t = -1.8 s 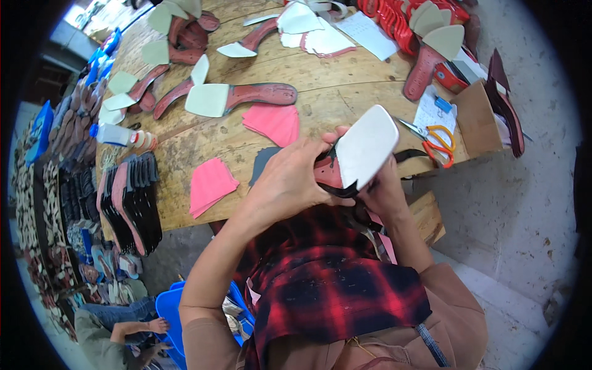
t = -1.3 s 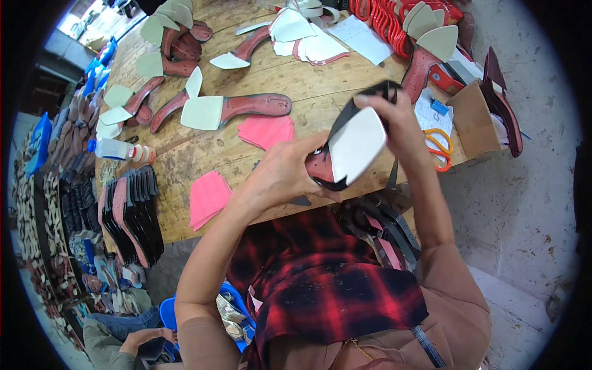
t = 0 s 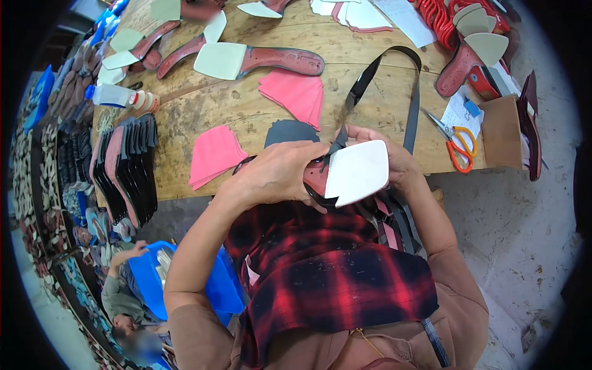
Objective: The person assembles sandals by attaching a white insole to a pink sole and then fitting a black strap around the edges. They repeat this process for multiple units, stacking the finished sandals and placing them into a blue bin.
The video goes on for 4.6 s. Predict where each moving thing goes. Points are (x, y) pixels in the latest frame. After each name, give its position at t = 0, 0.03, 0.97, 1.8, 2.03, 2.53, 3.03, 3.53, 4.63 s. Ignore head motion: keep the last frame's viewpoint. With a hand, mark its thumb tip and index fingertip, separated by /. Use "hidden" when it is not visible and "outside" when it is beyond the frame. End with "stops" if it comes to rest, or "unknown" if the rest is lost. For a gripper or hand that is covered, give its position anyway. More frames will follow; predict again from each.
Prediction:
pink sole with white toe pad: (338, 174) (337, 176) (314, 216) (194, 174) (194, 174) (215, 201) (206, 204) (235, 214) (231, 223)
long black strap strip: (393, 51) (393, 51) (407, 87) stops
black thread snips: hidden hidden hidden hidden hidden hidden hidden (310, 165) (270, 192)
dark gray toe cover piece: (290, 133) (290, 133) (290, 133) (290, 133) (290, 133) (290, 133) (290, 133) (294, 142) (211, 197)
left hand: (318, 207)/(329, 150) (317, 207)/(329, 151) (297, 209)/(301, 197) (166, 169)/(180, 167) (172, 176)/(181, 162) (191, 194)/(218, 171) (172, 201)/(188, 168) (236, 222)/(238, 206) (235, 237)/(238, 224)
right hand: (352, 144)/(337, 138) (353, 145)/(338, 139) (335, 177)/(325, 165) (234, 207)/(243, 204) (246, 206)/(251, 200) (233, 197)/(246, 207) (214, 220)/(223, 219) (302, 166)/(300, 157) (242, 190)/(236, 193)

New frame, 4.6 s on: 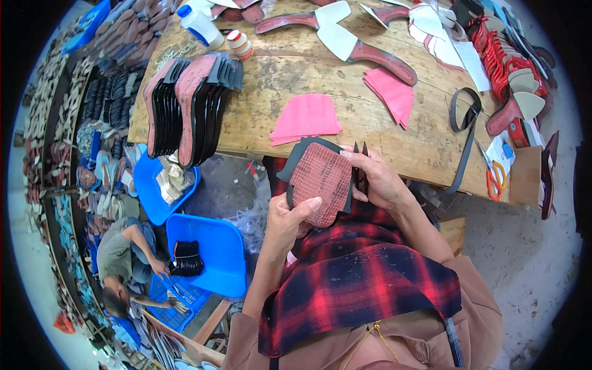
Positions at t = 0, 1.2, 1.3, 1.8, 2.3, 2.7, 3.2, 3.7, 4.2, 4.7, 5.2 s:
pink sole with white toe pad: (316, 185) (234, 109) (184, 89) (206, 71) (106, 85) hidden hidden hidden hidden hidden hidden
black thread snips: (360, 166) (414, 132) (417, 130) (425, 139) stops
dark gray toe cover piece: (298, 155) (271, 86) (219, 71) hidden hidden hidden hidden hidden hidden hidden hidden
stack of black-edged pink soles: (204, 108) (204, 108) (204, 108) (212, 95) (123, 121) (155, 110) (176, 128) (189, 116) (183, 119) (174, 120) (187, 123)
stack of black-edged pink soles: (164, 106) (164, 106) (164, 106) (164, 106) (148, 94) (138, 85) hidden hidden hidden hidden hidden
left hand: (316, 200)/(319, 189) (248, 159)/(216, 145) (206, 129)/(173, 118) (226, 103)/(195, 102) (128, 114)/(112, 107) (146, 107)/(123, 101) (162, 124)/(171, 114) (174, 105)/(180, 102) (178, 100)/(173, 106) (153, 137)/(154, 132) (180, 127)/(193, 139)
right hand: (346, 154)/(331, 157) (403, 127)/(407, 118) (408, 130)/(417, 114) (231, 92)/(226, 93) (153, 93)/(148, 92) (196, 89)/(191, 90) (207, 109)/(239, 97) (161, 58)/(166, 56) (169, 63)/(173, 60) (158, 172)/(160, 167) (257, 115)/(254, 97)

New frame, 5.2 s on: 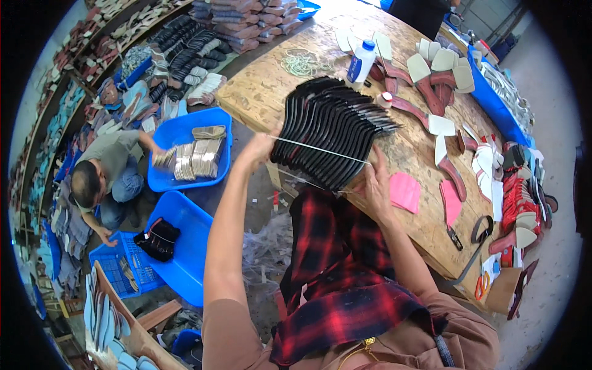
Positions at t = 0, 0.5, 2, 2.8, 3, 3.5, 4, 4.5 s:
stack of black-edged pink soles: (328, 134) (330, 122) (177, 263) (174, 243) (170, 245) (172, 247) (172, 247) (163, 250)
pale rubber band: (319, 150) (321, 142) (180, 263) (168, 244) (162, 243) (164, 248) (170, 251) (161, 255)
left hand: (281, 125)/(282, 144) (290, 113)/(284, 99) (179, 282)/(179, 267) (175, 266)/(176, 255) (173, 266)/(174, 255) (178, 268)/(180, 258) (167, 269)/(175, 271) (156, 269)/(162, 271)
right hand: (370, 166)/(371, 150) (384, 139)/(371, 138) (175, 262)/(180, 267) (161, 245)/(171, 251) (156, 246)/(168, 251) (155, 250)/(166, 256) (165, 217)/(168, 220) (153, 227)/(153, 231)

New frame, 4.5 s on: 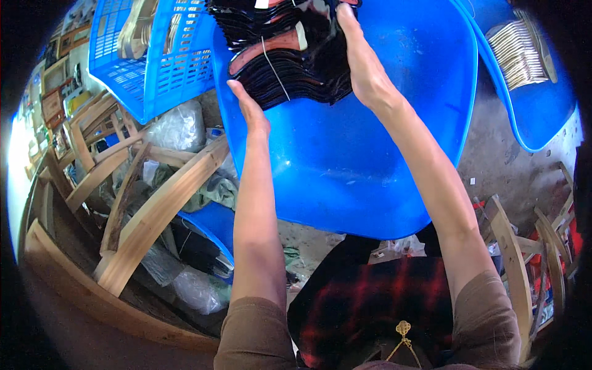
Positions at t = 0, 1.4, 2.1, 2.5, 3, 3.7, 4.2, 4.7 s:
stack of black-edged pink soles: (289, 63) (308, 98) stops
left hand: (227, 83)/(236, 75) (373, 358)/(366, 352) (395, 344)/(395, 331) outside (503, 362)/(522, 357) unknown
right hand: (346, 9)/(320, 7) outside outside outside unknown

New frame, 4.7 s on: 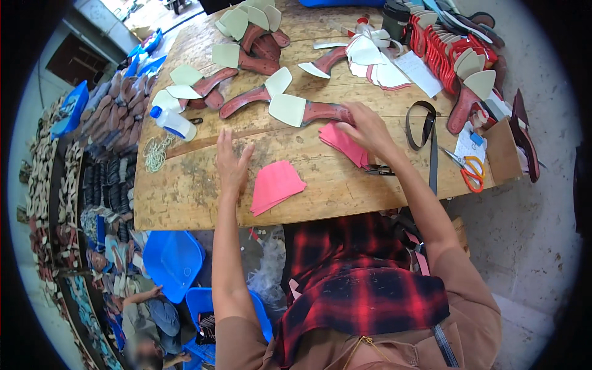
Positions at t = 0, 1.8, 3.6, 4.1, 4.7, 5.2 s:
stack of pink toe pieces: (276, 186) (278, 181) (169, 187) stops
stack of pink toe pieces: (342, 143) (341, 145) (218, 168) stops
pink sole with white toe pad: (313, 111) (263, 117) stops
pile of white toe pieces: (384, 73) (384, 73) (378, 80) (344, 109) (336, 111) (336, 111)
pile of white toe pieces: (364, 51) (364, 51) (364, 51) (364, 51) (369, 65) (383, 53)
single white toe piece: hidden hidden hidden (318, 150) (301, 158) (301, 158)
left hand: (251, 147)/(230, 130) (291, 200)/(280, 179) (286, 185)/(268, 160) (284, 182)/(267, 160) (293, 180)/(274, 155) (290, 180)/(271, 156)
right hand: (342, 125)/(345, 104) (350, 155)/(349, 134) (365, 75)/(372, 68) (341, 123)/(354, 122) (371, 63)/(376, 65) (391, 56)/(389, 64)

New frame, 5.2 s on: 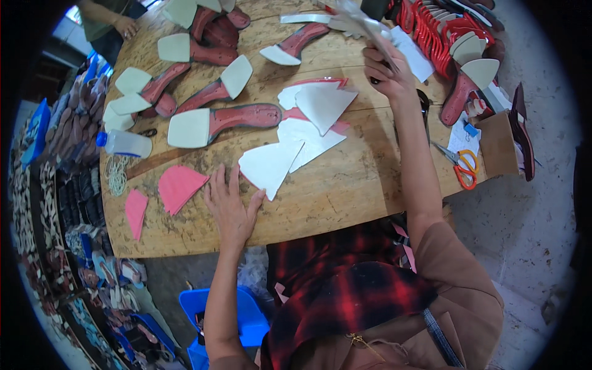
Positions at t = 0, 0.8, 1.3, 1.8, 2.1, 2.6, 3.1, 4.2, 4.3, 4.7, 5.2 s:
black thread snips: hidden (381, 185) (374, 182) (337, 228) (334, 226) (333, 224) (329, 234) (348, 240) (345, 242) (351, 237) hidden
pile of white toe pieces: (370, 32) (327, 140) stops
single white toe piece: (269, 166) (267, 167) (268, 168) (308, 234) (328, 233) (330, 233) (334, 231) (329, 254) (327, 257) (333, 235) (285, 224)
left hand: (262, 192)/(236, 168) (265, 176)/(236, 162) (264, 179)/(244, 166) (293, 223)/(291, 210) (321, 232)/(326, 218) (323, 232)/(318, 213) (320, 236)/(315, 217) (324, 245)/(328, 232) (323, 244)/(328, 235) (324, 236)/(323, 226) (252, 219)/(250, 209)
right hand: (380, 36)/(376, 46) (368, 180)/(361, 187) (366, 177)/(354, 184) (335, 233)/(329, 218) (329, 234)/(332, 218) (334, 231)/(332, 226) (325, 238)/(328, 230) (335, 243)/(335, 236) (333, 247)/(333, 239) (334, 240)/(338, 234) (402, 246)/(404, 247)

